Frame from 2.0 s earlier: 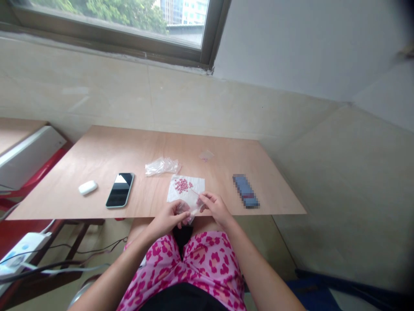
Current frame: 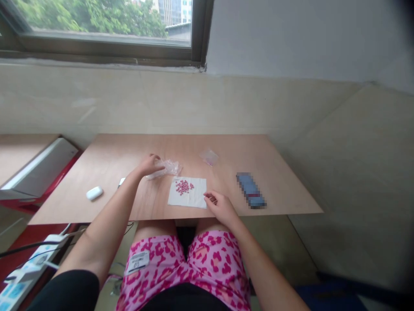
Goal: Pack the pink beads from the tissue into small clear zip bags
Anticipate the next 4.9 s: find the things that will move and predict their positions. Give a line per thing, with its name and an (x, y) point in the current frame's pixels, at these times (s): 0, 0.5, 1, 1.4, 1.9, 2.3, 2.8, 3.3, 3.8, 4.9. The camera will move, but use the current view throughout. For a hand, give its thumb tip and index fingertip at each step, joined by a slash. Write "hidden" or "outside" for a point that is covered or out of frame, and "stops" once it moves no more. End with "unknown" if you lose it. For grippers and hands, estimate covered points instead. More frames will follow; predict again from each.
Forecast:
small clear zip bag: (157, 170) (184, 195) (184, 209) (182, 211) (182, 210) (182, 211) (172, 199) stops
left hand: (164, 168)/(161, 161) (187, 200)/(188, 187) (188, 213)/(187, 197) (187, 217)/(188, 202) (188, 217)/(187, 198) (189, 217)/(188, 202) (175, 203)/(174, 194) (176, 205)/(173, 196) (175, 204)/(174, 193) (175, 204)/(172, 192)
right hand: (206, 198)/(203, 197) (197, 201)/(197, 200) (189, 210)/(188, 213) (185, 216)/(183, 215) (183, 219)/(182, 213) (182, 220)/(180, 209) (190, 199)/(187, 194) (187, 197)/(187, 195) (179, 195)/(178, 196) (182, 196)/(180, 195)

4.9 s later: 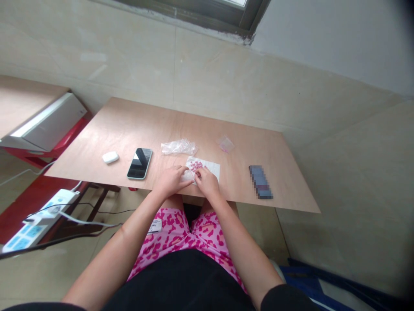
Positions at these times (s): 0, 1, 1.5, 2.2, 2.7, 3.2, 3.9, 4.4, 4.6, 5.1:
small clear zip bag: (188, 176) (190, 178) (189, 176) (206, 171) (188, 174) (188, 174) (189, 172) (185, 170) stops
left hand: (192, 181)/(189, 170) (193, 183)/(192, 174) (193, 180)/(192, 170) (181, 164)/(184, 160) (194, 178)/(192, 165) stops
right hand: (197, 175)/(195, 174) (199, 174)/(198, 176) (194, 172)/(193, 173) (210, 169)/(209, 171) (193, 175)/(190, 177) (209, 171)/(207, 170) (199, 166)/(198, 167) (208, 169)/(206, 167) stops

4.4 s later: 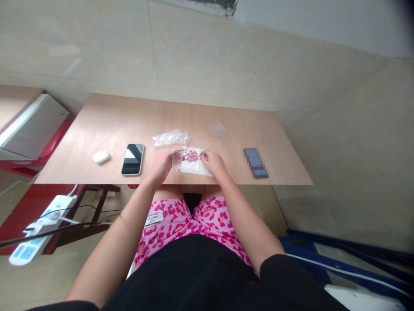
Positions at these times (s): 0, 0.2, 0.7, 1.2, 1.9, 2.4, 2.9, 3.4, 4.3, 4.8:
right hand: (202, 157)/(200, 156) (202, 157)/(200, 157) (203, 156)/(201, 157) (186, 147)/(185, 148) (204, 158)/(201, 157) (202, 161)/(199, 158) (204, 161)/(201, 159) (204, 160)/(201, 159) (201, 157)/(198, 152) (203, 157)/(200, 156)

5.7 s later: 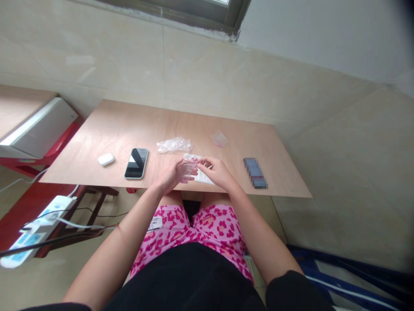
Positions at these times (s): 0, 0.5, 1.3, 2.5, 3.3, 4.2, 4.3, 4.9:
small clear zip bag: (189, 169) (197, 183) (202, 186) (202, 184) (200, 178) (205, 183) (206, 180) (229, 136)
left hand: (184, 157)/(196, 164) (197, 167)/(206, 176) (208, 182)/(205, 184) (208, 179)/(204, 180) (199, 172)/(197, 175) (209, 184)/(205, 182) (209, 184)/(204, 186) (199, 177)/(197, 173)
right hand: (198, 165)/(197, 164) (207, 176)/(206, 179) (207, 182)/(206, 186) (208, 180)/(207, 184) (210, 178)/(209, 182) (214, 175)/(215, 181) (215, 174)/(214, 179) (234, 137)/(232, 137)

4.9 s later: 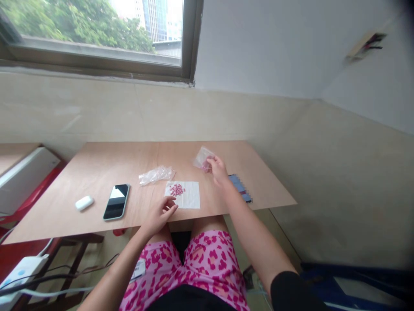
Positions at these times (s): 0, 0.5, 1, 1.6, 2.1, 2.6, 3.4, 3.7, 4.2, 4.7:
small clear zip bag: hidden hidden (158, 176) (177, 221) (176, 212) (178, 217) (167, 201) (166, 201) (165, 199) (162, 197)
left hand: (177, 205)/(176, 201) (157, 181)/(155, 169) (162, 182)/(160, 173) (183, 228)/(185, 216) (181, 217)/(181, 204) (183, 217)/(184, 206) (169, 206)/(167, 195) (169, 205)/(167, 194) (169, 205)/(166, 193) (168, 200)/(165, 191)
right hand: (206, 161)/(205, 161) (211, 186)/(209, 184) (198, 201)/(195, 200) (181, 226)/(180, 228) (182, 216)/(178, 218) (179, 225)/(174, 214) (185, 192)/(184, 190) (186, 190)/(184, 190) stops

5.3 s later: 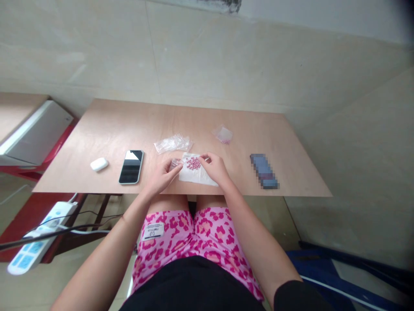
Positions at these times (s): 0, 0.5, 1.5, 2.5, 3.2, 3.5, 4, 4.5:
left hand: (182, 165)/(184, 162) (172, 160)/(179, 158) (171, 162)/(180, 161) (172, 163)/(182, 161) (179, 172)/(184, 167) (180, 175)/(184, 169) (174, 166)/(180, 161) (179, 171)/(183, 166)
right hand: (199, 159)/(198, 161) (198, 164)/(195, 165) (193, 170)/(192, 170) (202, 170)/(201, 169) (188, 160)/(187, 161) (193, 162)/(191, 162) (196, 169)/(197, 171) (182, 159)/(179, 159)

